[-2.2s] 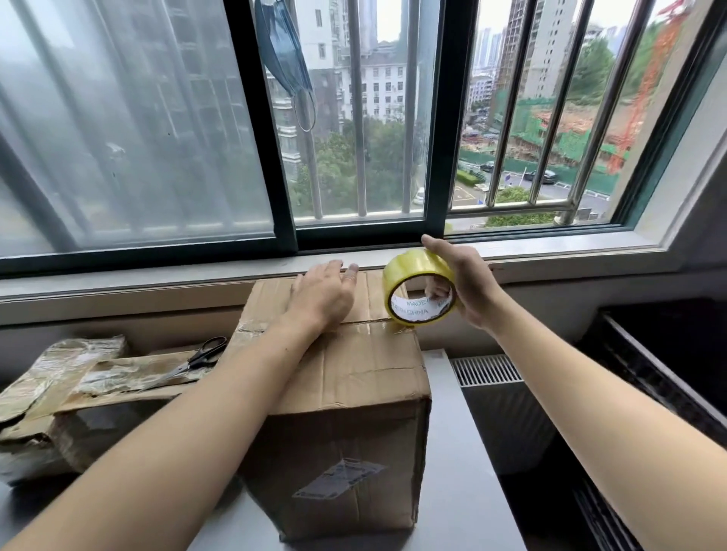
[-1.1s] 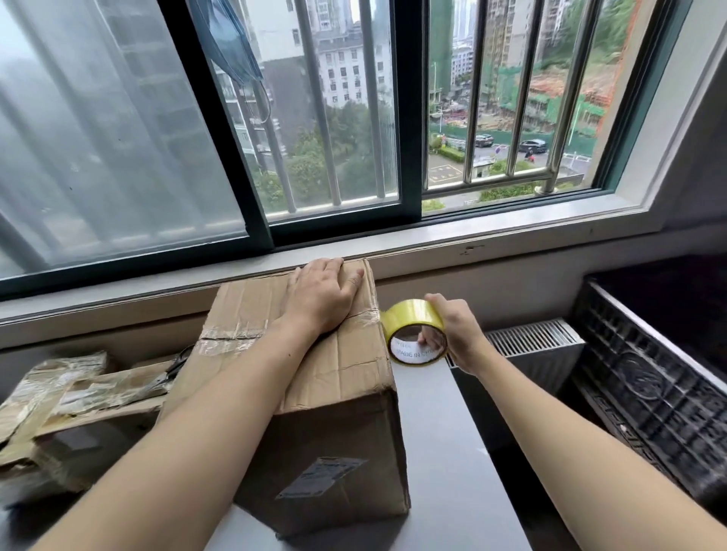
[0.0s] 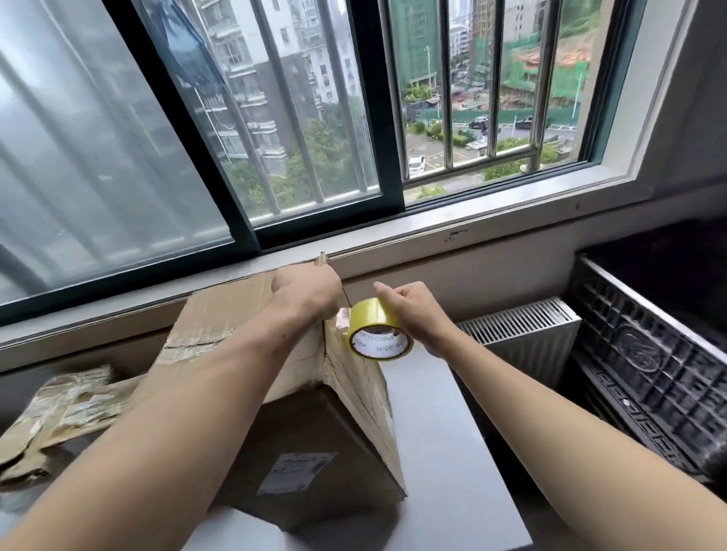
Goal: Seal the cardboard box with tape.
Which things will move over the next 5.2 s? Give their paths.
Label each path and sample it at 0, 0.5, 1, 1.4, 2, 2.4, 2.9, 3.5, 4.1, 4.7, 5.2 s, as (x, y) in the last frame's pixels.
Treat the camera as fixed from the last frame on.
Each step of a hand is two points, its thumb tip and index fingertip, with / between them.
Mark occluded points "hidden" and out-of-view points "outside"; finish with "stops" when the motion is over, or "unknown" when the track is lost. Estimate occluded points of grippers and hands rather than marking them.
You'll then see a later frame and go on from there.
large brown cardboard box: (290, 398) (371, 404) (348, 429) stops
yellow tape roll: (379, 329) (307, 330) (229, 401) (225, 401) (282, 389) (286, 387) (349, 367) (405, 355) (421, 339) (451, 339) (495, 322)
left hand: (317, 291)/(319, 292) (278, 325)/(276, 343) (236, 391)/(229, 411) (240, 358)/(250, 361) (251, 367)/(252, 364) (292, 358)/(288, 348) (314, 344)/(305, 334) (343, 347)/(331, 332) (381, 339)/(371, 322) (418, 320)/(404, 308) (428, 330)/(410, 313)
right hand: (375, 286)/(401, 312) (313, 278)/(337, 304) (250, 352)/(275, 375) (256, 351)/(285, 368) (285, 353)/(315, 362) (298, 343)/(327, 362) (350, 322)/(377, 333) (387, 317)/(419, 325) (405, 301)/(436, 315) (461, 304)/(462, 322) (467, 292)/(500, 295)

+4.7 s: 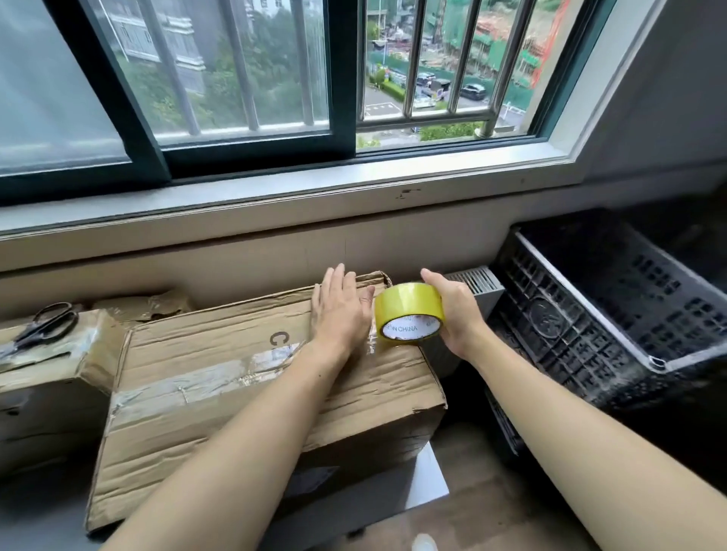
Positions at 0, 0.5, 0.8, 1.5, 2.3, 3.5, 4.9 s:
large brown cardboard box: (270, 400) (270, 400) (272, 394) (238, 420) (277, 415) stops
yellow tape roll: (409, 312) (458, 297) (447, 325) (423, 342) (373, 350) hidden (412, 333)
black-handled scissors: (30, 335) (30, 335) (30, 335) (30, 335) (63, 316) (312, 291) (452, 315)
left hand: (365, 284)/(349, 270) (375, 296)/(355, 275) (398, 289)/(371, 269) (376, 302)/(362, 280) (51, 327)/(51, 320) (309, 298)/(328, 286) (406, 345)/(401, 315)
right hand: (417, 271)/(416, 292) (422, 259)/(458, 266) (425, 291)/(455, 304) (384, 288)/(397, 317) (139, 314)/(153, 339) (308, 306)/(294, 307) (418, 325)/(436, 316)

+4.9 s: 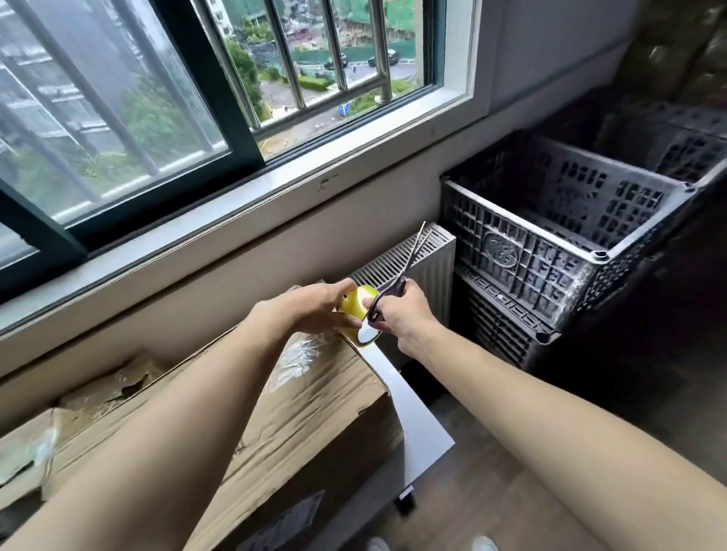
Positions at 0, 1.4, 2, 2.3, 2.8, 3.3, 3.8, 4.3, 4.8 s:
yellow tape roll: (360, 314) (370, 297) (372, 290) (372, 291) (371, 290) (360, 258) (286, 264) (275, 265) (256, 284)
black-handled scissors: (398, 282) (411, 341) (388, 345) (379, 339) (380, 334) (405, 326) (337, 276) (333, 289) (264, 272)
left hand: (360, 326)/(348, 300) (353, 287)/(360, 293) (360, 281)/(367, 283) (358, 281)/(365, 284) (359, 280)/(365, 284) (347, 261)/(356, 262) (284, 279)/(290, 276) (274, 282)/(279, 280) (238, 270)/(236, 273)
right hand: (365, 303)/(382, 289) (388, 346)/(399, 362) (367, 347)/(388, 362) (365, 348)/(380, 358) (364, 346)/(386, 354) (390, 339)/(396, 343) (334, 308)/(338, 301) (339, 310)/(350, 313) (275, 287)/(284, 279)

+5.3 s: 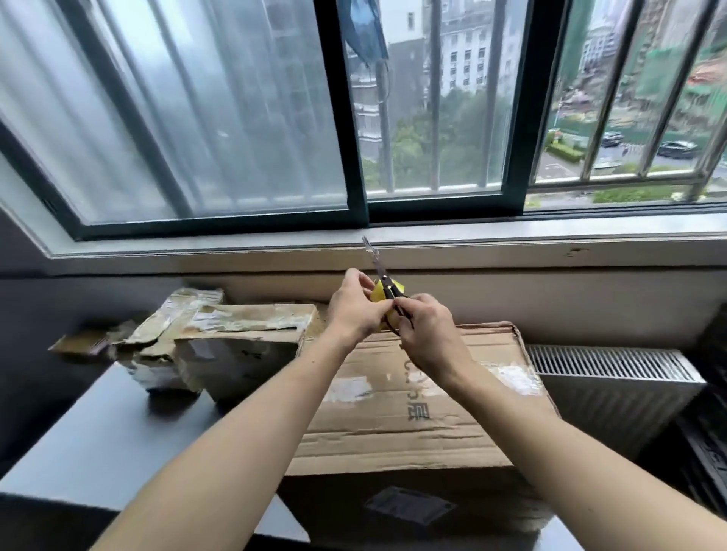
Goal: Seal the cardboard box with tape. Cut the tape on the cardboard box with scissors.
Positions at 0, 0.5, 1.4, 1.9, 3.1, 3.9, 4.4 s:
large brown cardboard box: (409, 432) (409, 432) (409, 432) (409, 432) (412, 430) (389, 405) (412, 381)
yellow tape roll: (386, 300) (270, 294) (259, 307) (253, 313) stops
black-handled scissors: (387, 282) (282, 280) (252, 310) stops
left hand: (395, 301)/(373, 288) (262, 301)/(269, 296) (252, 285)/(261, 280) (391, 340)/(395, 336) (321, 374)/(290, 391) (389, 240)/(373, 242) (387, 273)/(332, 284)
right hand: (398, 314)/(390, 312) (288, 300)/(292, 290) (277, 302)/(282, 299) (375, 368)/(402, 338) (499, 370)/(510, 361) (371, 282)/(392, 260) (461, 285)/(448, 269)

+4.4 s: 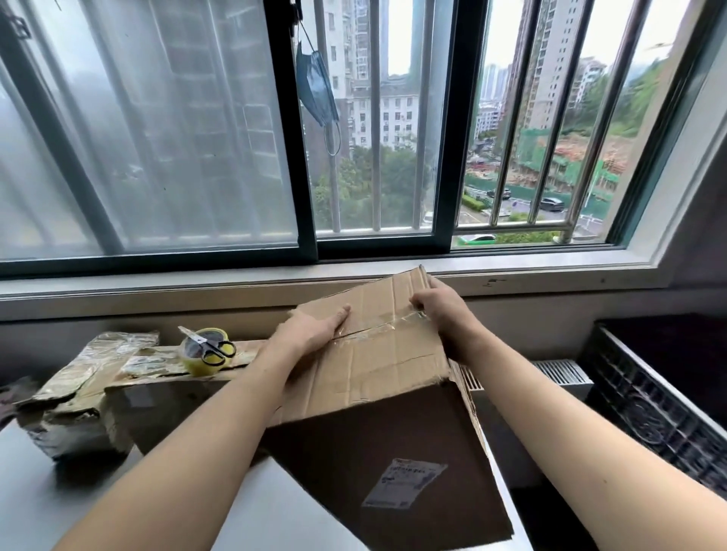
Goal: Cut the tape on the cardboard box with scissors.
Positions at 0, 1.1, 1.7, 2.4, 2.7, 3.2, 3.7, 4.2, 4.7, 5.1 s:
large brown cardboard box: (381, 398) (373, 401) (397, 408) (456, 427) (438, 435) (418, 438) (418, 438) (415, 437) (401, 424) (396, 395)
left hand: (353, 300)/(296, 315) (308, 308)/(296, 319) (389, 297)/(384, 303) (401, 379)/(331, 375) (383, 378)/(317, 367) (398, 415)/(397, 385) (389, 416)/(387, 386) (326, 391)/(302, 411) (309, 353)/(290, 364) (351, 291)/(341, 303)
right hand: (418, 308)/(407, 294) (390, 306)/(413, 282) (373, 294)/(399, 287) (511, 352)/(567, 333) (485, 386)/(537, 366) (402, 420)/(400, 388) (442, 414)/(452, 384) (452, 401)/(477, 378) (450, 383)/(474, 383) (418, 338)/(439, 338)

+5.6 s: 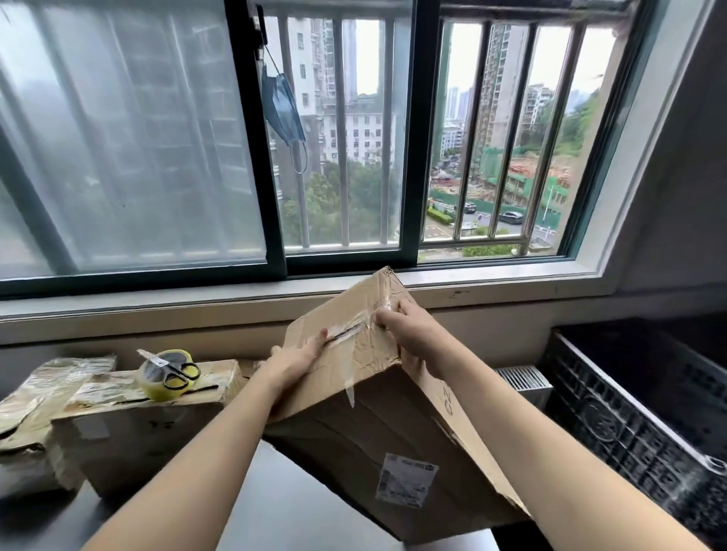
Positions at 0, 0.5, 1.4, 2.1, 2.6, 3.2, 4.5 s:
large brown cardboard box: (386, 403) (349, 398) (345, 406) (345, 406) (345, 406) (345, 398) (349, 327)
left hand: (332, 322)/(292, 343) (337, 325)/(267, 317) (292, 328)/(288, 295) (342, 338)/(346, 321) (353, 349)/(365, 330) (326, 330)/(310, 312) (305, 286)/(315, 282)
right hand: (377, 318)/(377, 317) (361, 327)/(428, 317) (338, 359)/(355, 323) (357, 384)/(353, 352) (357, 347)/(368, 330) (382, 337)/(395, 321) (385, 279)/(392, 257)

